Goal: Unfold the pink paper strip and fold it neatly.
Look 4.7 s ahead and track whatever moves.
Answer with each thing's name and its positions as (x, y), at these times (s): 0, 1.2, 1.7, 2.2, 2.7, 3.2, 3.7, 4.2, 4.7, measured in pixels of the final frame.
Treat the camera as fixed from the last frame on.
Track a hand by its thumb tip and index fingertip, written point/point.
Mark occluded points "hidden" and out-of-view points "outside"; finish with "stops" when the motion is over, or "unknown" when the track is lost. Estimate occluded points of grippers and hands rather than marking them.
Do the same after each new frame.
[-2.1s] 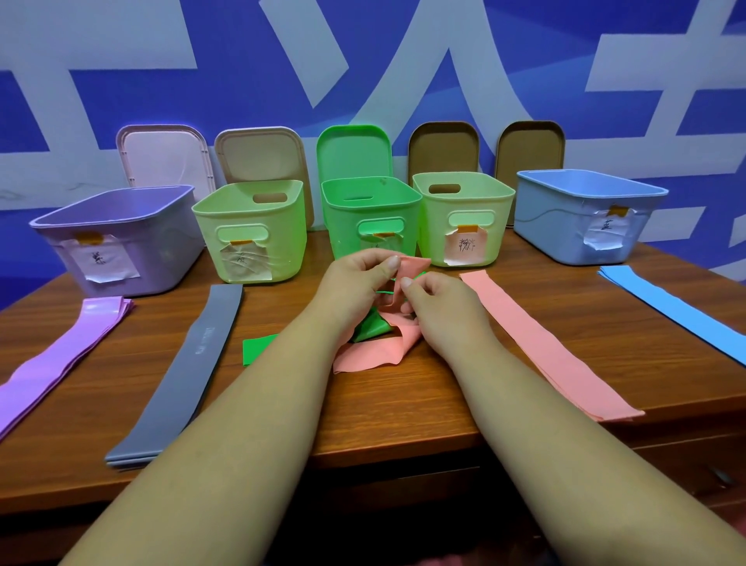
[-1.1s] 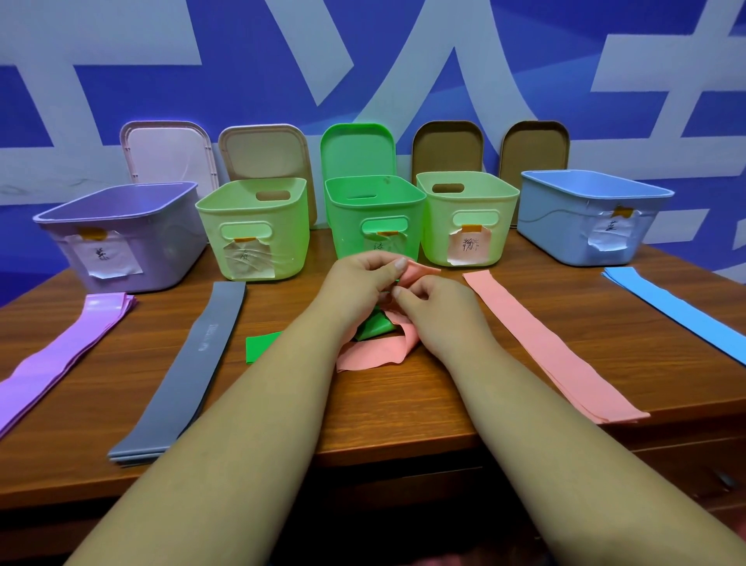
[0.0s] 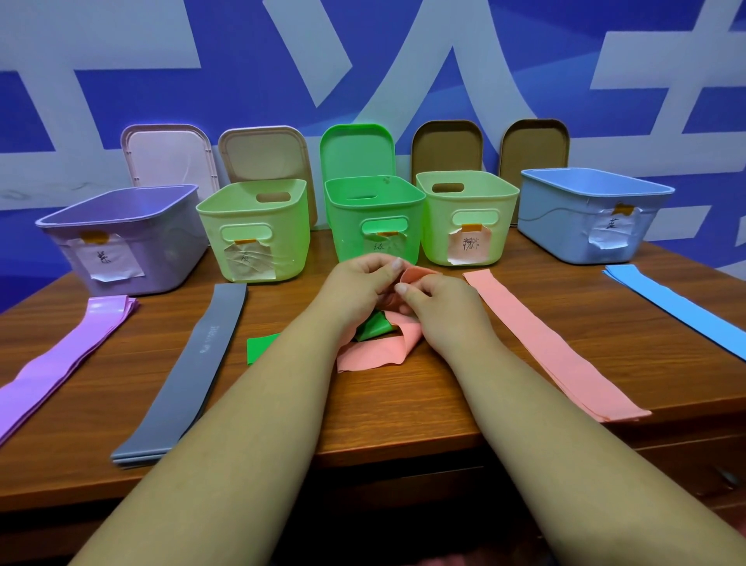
pink strip: (406, 331) (401, 338) (402, 319) (369, 315) (363, 295) (373, 280) (355, 302) (382, 335) (354, 311)
left hand: (400, 264)/(409, 270) (403, 274)/(410, 264) (384, 257)/(396, 248) (390, 287)/(381, 269) (380, 208)/(376, 223) (367, 245)/(321, 258) (367, 321)/(302, 302) (391, 330)/(398, 297) (387, 268)/(391, 264)
right hand: (401, 282)/(402, 304) (400, 286)/(405, 298) (412, 288)/(407, 303) (435, 279)/(435, 293) (385, 278)/(395, 293) (454, 282)/(429, 294) (442, 272)/(418, 262) (432, 284)/(411, 301) (430, 283)/(408, 290)

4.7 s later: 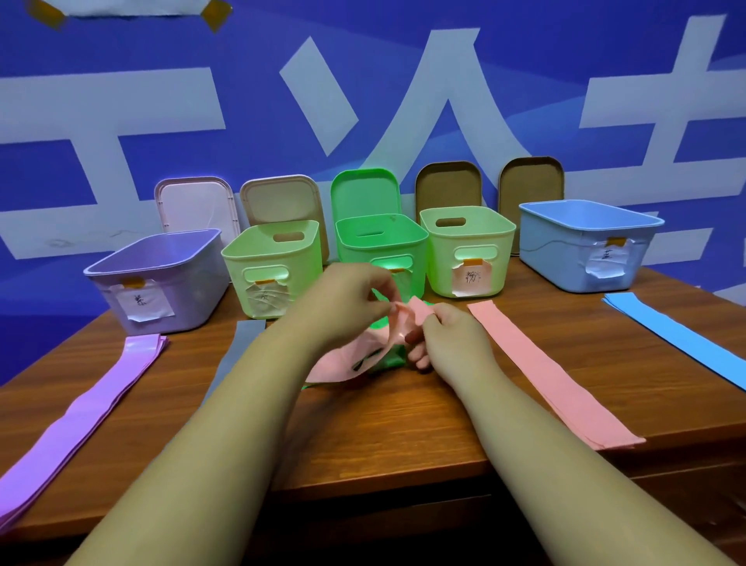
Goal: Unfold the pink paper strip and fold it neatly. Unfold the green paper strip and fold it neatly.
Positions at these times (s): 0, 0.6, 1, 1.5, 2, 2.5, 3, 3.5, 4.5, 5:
pink strip: (365, 345) (391, 227) (428, 247) (455, 262) (523, 322) (541, 354) (539, 364) stops
left hand: (394, 306)/(397, 302) (384, 137)/(396, 130) (399, 94)/(419, 88) (410, 131)/(424, 124) (455, 235)/(465, 230) (482, 284)/(484, 285) (477, 294)/(477, 297) (475, 298)/(475, 304) (476, 286)/(471, 286) (396, 292)/(397, 288)
right hand: (435, 317)/(415, 324) (405, 275)/(396, 273) (440, 280)/(427, 289) (473, 302)/(459, 330) (553, 344)/(561, 367) (563, 366)/(580, 370) (557, 388)/(573, 366) (555, 395)/(566, 369) (562, 381)/(578, 367) (461, 332)/(459, 343)

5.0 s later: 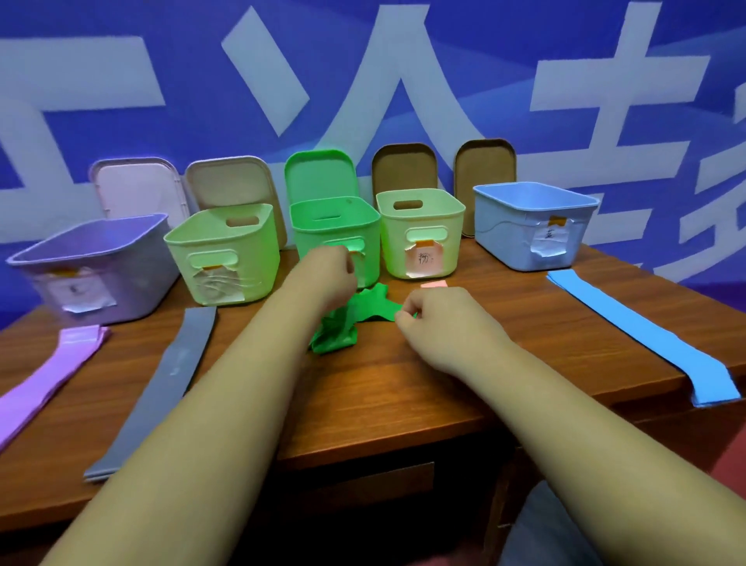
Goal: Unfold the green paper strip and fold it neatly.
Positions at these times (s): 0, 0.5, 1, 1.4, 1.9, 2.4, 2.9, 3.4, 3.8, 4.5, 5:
green strip: hidden hidden hidden hidden hidden (321, 288) (333, 313) (342, 334) (340, 337) (335, 341) (334, 341)
pile of crumpled green strips: (346, 320) (319, 312) (265, 307) (203, 316) (202, 324) stops
left hand: (345, 275)/(347, 271) (338, 311)/(334, 287) (252, 285)/(261, 254) (318, 308)/(321, 298) (322, 318)/(319, 317) (295, 237)/(306, 240) (326, 274)/(327, 259) (326, 277)/(329, 270) (333, 281)/(336, 274) (338, 278)/(345, 282) (338, 283)/(347, 286)
right hand: (402, 310)/(402, 322) (376, 295)/(368, 290) (362, 313)/(353, 314) (363, 312)/(354, 316) (359, 312)/(353, 320) (334, 295)/(336, 280) (339, 284)/(341, 291) (338, 293)/(362, 296) (337, 305)/(343, 312) (337, 312)/(338, 317) (338, 310)/(338, 322)

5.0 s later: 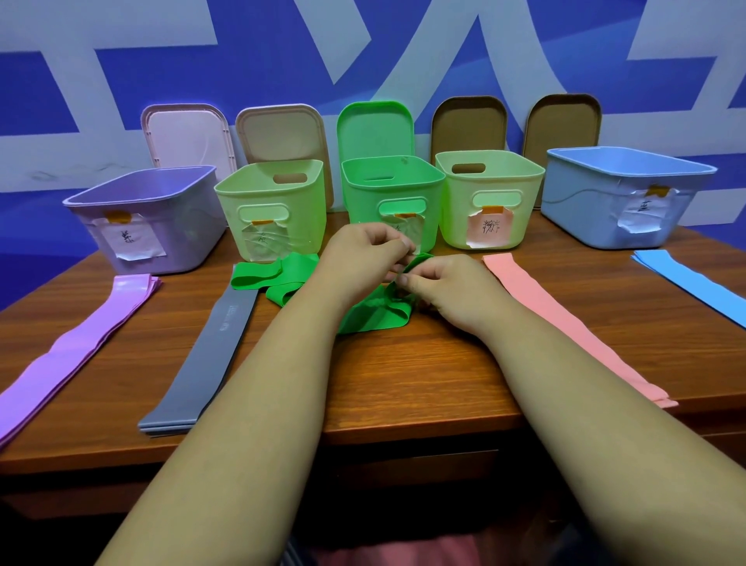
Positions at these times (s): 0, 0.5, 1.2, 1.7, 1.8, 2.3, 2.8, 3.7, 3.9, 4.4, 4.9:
green strip: (393, 309) (395, 310) (395, 309) (392, 311) (393, 313) (392, 311) (389, 314) (390, 291) (376, 254) (387, 238) (407, 266)
left hand: (402, 246)/(411, 250) (399, 246)/(410, 250) (401, 267)/(406, 255) (386, 290)/(390, 287) (393, 295)/(392, 294) (398, 285)/(395, 288) (391, 284)/(394, 286) (377, 279)/(376, 278) (320, 230)/(316, 232) (347, 216)/(338, 215) (390, 272)/(354, 278)
right hand: (401, 275)/(399, 289) (402, 276)/(399, 286) (402, 275)/(402, 290) (403, 277)/(407, 284) (403, 277)/(408, 285) (402, 271)/(406, 282) (395, 293)/(408, 296) (414, 278)/(416, 282) (450, 255)/(452, 261) (473, 242)/(455, 253) (483, 228)/(474, 232)

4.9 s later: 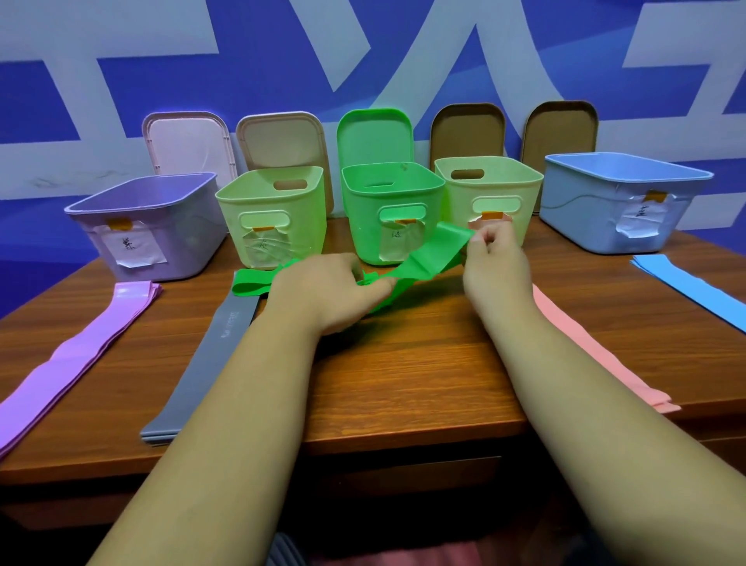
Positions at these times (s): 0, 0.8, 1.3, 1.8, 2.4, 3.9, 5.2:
green strip: (408, 272) (425, 277) (435, 217) (432, 164) (440, 208) (453, 357) (453, 357)
left hand: (391, 279)/(355, 284) (416, 282)/(415, 274) (422, 129)/(423, 126) (424, 9)/(427, 11) (396, 52)/(399, 51) (364, 284)/(369, 275) (357, 233)/(360, 238)
right hand: (484, 234)/(475, 238) (450, 242)/(444, 246) (443, 226)/(426, 227) (420, 217)/(413, 224) (437, 273)/(432, 278) (412, 266)/(418, 287) (399, 271)/(403, 290)

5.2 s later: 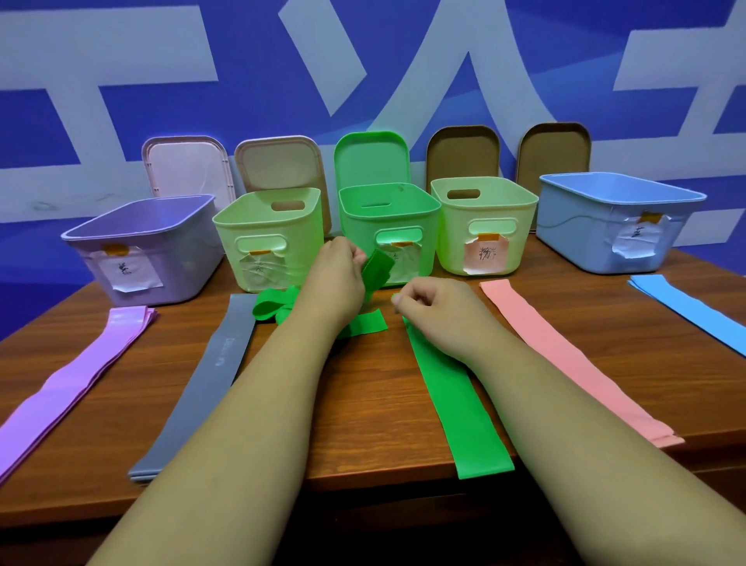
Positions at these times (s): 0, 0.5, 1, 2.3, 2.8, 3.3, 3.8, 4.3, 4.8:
green strip: (374, 273) (398, 286) (392, 277) (407, 285) (402, 287) (385, 310) (385, 307) (403, 242) (392, 226)
left hand: (354, 257)/(357, 261) (390, 267)/(393, 276) (368, 239)/(366, 243) (400, 260)/(395, 261) (397, 262)/(395, 260) (406, 265)/(414, 253) (402, 255)/(409, 250) (403, 175)/(414, 163) (396, 118)/(402, 113)
right hand: (396, 296)/(400, 315) (394, 297)/(408, 320) (431, 287)/(421, 302) (453, 264)/(440, 259) (439, 260)/(440, 246) (434, 257)/(430, 247) (421, 273)/(415, 270) (425, 282)/(416, 256) (400, 280)/(399, 258)

